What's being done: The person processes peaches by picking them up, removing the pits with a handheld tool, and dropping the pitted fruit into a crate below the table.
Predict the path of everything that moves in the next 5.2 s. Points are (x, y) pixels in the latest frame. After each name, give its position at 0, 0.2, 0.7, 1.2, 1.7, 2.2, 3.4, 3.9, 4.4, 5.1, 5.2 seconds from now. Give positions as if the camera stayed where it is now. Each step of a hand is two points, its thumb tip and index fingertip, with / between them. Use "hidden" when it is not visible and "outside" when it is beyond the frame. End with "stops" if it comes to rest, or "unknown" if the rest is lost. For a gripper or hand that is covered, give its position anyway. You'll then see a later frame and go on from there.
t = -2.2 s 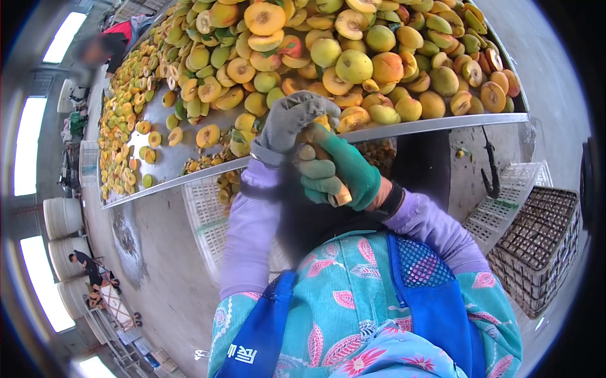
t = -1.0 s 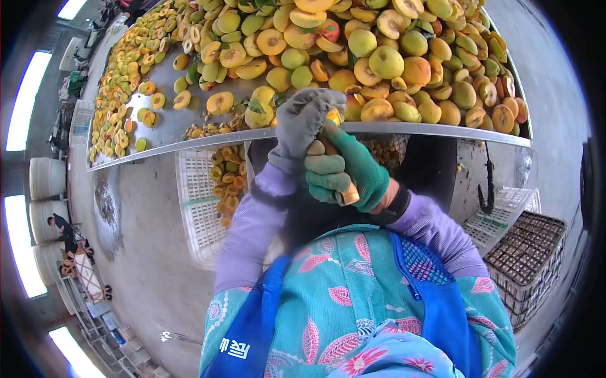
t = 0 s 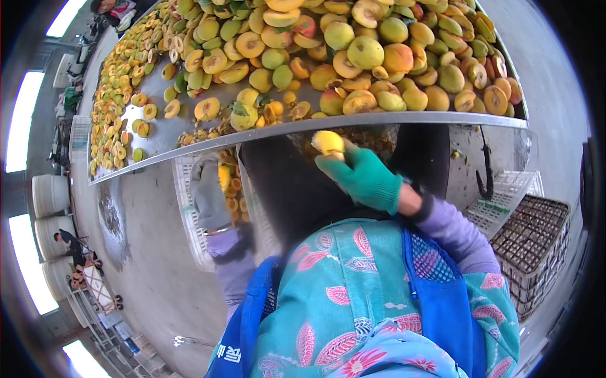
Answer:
wooden-handled pitting tool: (345, 163) (335, 161) (331, 160) (342, 164) (342, 164) (353, 162) (339, 69) (315, 81) (305, 109) (322, 133) (322, 131)
pale peach half: hidden hidden hidden hidden hidden hidden (301, 87) (286, 112) (280, 106) (297, 116) (304, 117)
left hand: (221, 159)/(221, 150) (293, 162)/(280, 138) (317, 150)/(315, 135) (331, 157)/(327, 142) (330, 158)/(327, 138) (323, 170)/(310, 142) (297, 82)/(298, 73) (307, 113)/(296, 92) (317, 120)/(294, 89) (294, 108)/(296, 95) (298, 110)/(301, 96)
right hand: (320, 161)/(327, 168) (326, 166)/(336, 161) (332, 170)/(341, 162) (346, 167)/(346, 167) (339, 172)/(349, 157) (350, 169)/(356, 154) (319, 61)/(320, 66) (300, 86)/(308, 83) (300, 118)/(306, 97) (316, 139)/(328, 134) (316, 136)/(328, 134)

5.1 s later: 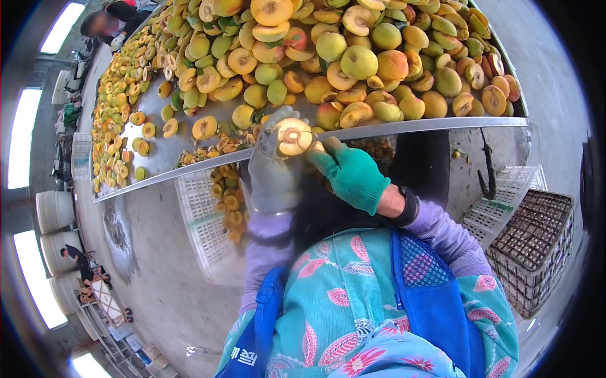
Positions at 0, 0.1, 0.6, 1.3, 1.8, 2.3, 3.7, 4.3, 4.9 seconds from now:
wooden-handled pitting tool: (319, 151) (319, 150) (325, 160) (330, 176) (326, 171) (341, 186) (317, 164) (335, 180) (325, 177)
pale peach half: (293, 137) (300, 138) (312, 140) (321, 130) (322, 126) hidden hidden hidden hidden
yellow peach half: hidden hidden hidden hidden hidden (274, 128) (308, 138) (230, 175) hidden
left hand: (288, 130)/(290, 115) (292, 131)/(295, 116) (298, 127)/(302, 125) (315, 111)/(324, 114) (320, 99)/(332, 110) (261, 136)/(250, 126) (293, 121)/(311, 122) (228, 152)/(231, 147) (246, 134)/(241, 114)
right hand: (312, 159)/(324, 152) (313, 156)/(325, 151) (314, 152)/(309, 160) (318, 145)/(310, 161) (312, 133)/(307, 160) (329, 160)/(324, 177) (304, 161)/(302, 160) (323, 154)/(316, 176) (308, 151)/(310, 161)

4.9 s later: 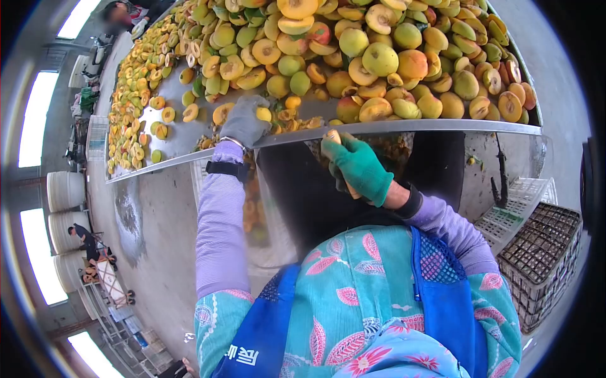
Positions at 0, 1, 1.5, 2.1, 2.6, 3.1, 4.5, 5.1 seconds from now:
wooden-handled pitting tool: (342, 166) (320, 145) (370, 165) (311, 137) (325, 144) (332, 145) (346, 157) (322, 169)
yellow-green peach half: (262, 114) (314, 119) (250, 168) hidden hidden hidden hidden hidden
orange peach half: (223, 114) (223, 114) (223, 114) (294, 124) (319, 125) (328, 124) (338, 117) (235, 159)
left hand: (267, 122)/(263, 102) (291, 102)/(314, 101) (233, 139)/(240, 142) (279, 112)/(292, 106) (300, 108)/(312, 108) (315, 110)/(322, 108) (329, 91)/(340, 100) (226, 143)/(235, 139)
right hand: (327, 140)/(328, 150) (311, 139)/(313, 149) (362, 138)/(355, 162) (303, 139)/(318, 133) (316, 151)/(329, 145) (322, 148)/(329, 148) (327, 126)/(329, 156) (313, 142)/(324, 173)

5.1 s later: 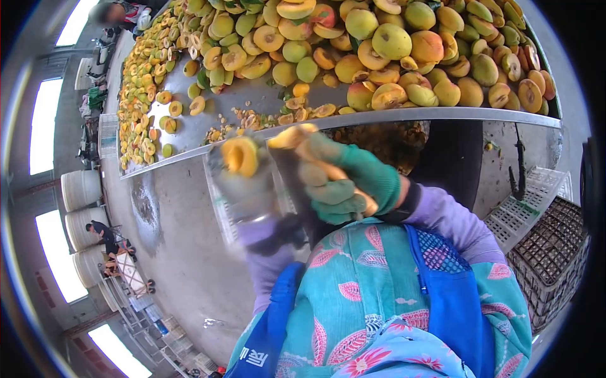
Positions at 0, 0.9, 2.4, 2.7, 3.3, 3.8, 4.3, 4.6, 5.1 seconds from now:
wooden-handled pitting tool: (329, 170) (337, 122) (340, 158) (318, 166) (344, 110) (343, 116) (336, 129) (335, 136) (340, 138)
green peach half: (307, 69) (319, 105) (334, 105) (261, 141) hidden hidden hidden hidden hidden
yellow-green peach half: (285, 74) (285, 74) (285, 74) (285, 74) (295, 83) (309, 95) (326, 105) (330, 114) (339, 109)
left hand: (230, 141)/(240, 135) (304, 95)/(321, 84) (336, 81)/(348, 91) (242, 122)/(259, 118) (289, 81)/(284, 71) (301, 87)/(312, 73) (305, 91)/(313, 85) (315, 88)/(332, 94) (328, 78)/(343, 94)
right hand: (319, 140)/(331, 175) (327, 128)/(337, 124) (330, 117)/(324, 150) (310, 130)/(316, 168) (334, 102)/(339, 115) (334, 113)/(341, 126) (324, 126)/(330, 140) (322, 133)/(326, 152) (325, 123)/(323, 143)

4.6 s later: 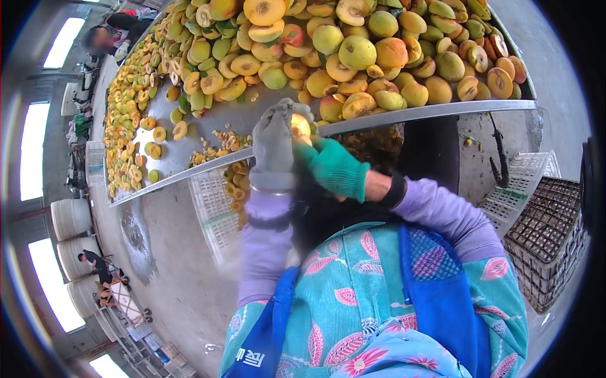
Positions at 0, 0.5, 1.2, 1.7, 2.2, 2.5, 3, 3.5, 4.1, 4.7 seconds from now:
wooden-handled pitting tool: (309, 147) (313, 149) (321, 162) (336, 173) (307, 124) (304, 136) (316, 153) (319, 182) (332, 154) (300, 106)
yellow-green peach half: (300, 127) (308, 122) (312, 115) hidden hidden hidden hidden hidden hidden hidden
green peach half: (275, 77) (275, 77) (275, 77) (275, 77) (270, 102) (287, 124) (303, 133) (305, 132) hidden hidden
large yellow peach half: (266, 31) (266, 31) (266, 31) (266, 31) (266, 31) (266, 31) (266, 31) (266, 31) (266, 31) (272, 68)
large orange peach half: (264, 9) (264, 9) (264, 9) (264, 9) (264, 9) (264, 9) (264, 9) (264, 9) (264, 9) (268, 81)
left hand: (285, 104)/(302, 108) (297, 94)/(313, 107) (302, 89)/(321, 104) (231, 137)/(225, 134) (274, 101)/(275, 89) (267, 108)/(293, 105) (289, 108)/(309, 116) (297, 105)/(314, 121) (210, 128)/(206, 124) (273, 86)/(258, 69)
right hand: (295, 145)/(301, 163) (297, 136)/(298, 155) (302, 128)/(306, 154) (317, 146)/(319, 171) (301, 121)/(309, 132) (295, 137)/(311, 139) (301, 146)/(299, 160) (302, 142)/(300, 171) (320, 126)/(321, 155) (290, 109)/(294, 118)

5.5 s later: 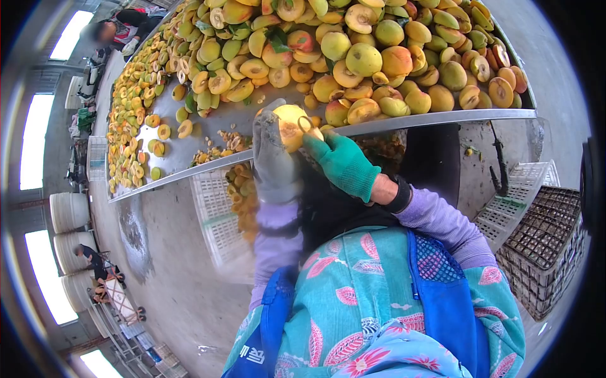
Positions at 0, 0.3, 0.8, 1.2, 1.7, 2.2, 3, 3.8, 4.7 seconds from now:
wooden-handled pitting tool: (315, 138) (314, 139) (326, 168) (330, 176) (333, 177) (303, 138) (315, 142) (328, 164) (325, 163)
large yellow peach half: (289, 128) (300, 124) (316, 126) (320, 129) (230, 171) hidden hidden hidden hidden
large orange peach half: (271, 106) (268, 117) (268, 117) (268, 117) (268, 117) (288, 123) (310, 120) (322, 121) (269, 135)
left hand: (290, 124)/(283, 107) (285, 120)/(283, 111) (303, 105)/(311, 107) (298, 104)/(323, 109) (222, 158)/(241, 150) (275, 110)/(285, 107) (288, 109)/(302, 106) (312, 102)/(321, 109) (256, 131)/(272, 132)
right hand: (303, 142)/(308, 151) (304, 136)/(305, 151) (311, 139)/(307, 168) (319, 139)/(314, 167) (320, 144)/(330, 176) (304, 150)/(303, 140) (304, 138)/(304, 151) (312, 134)/(309, 161) (318, 131)/(323, 163)

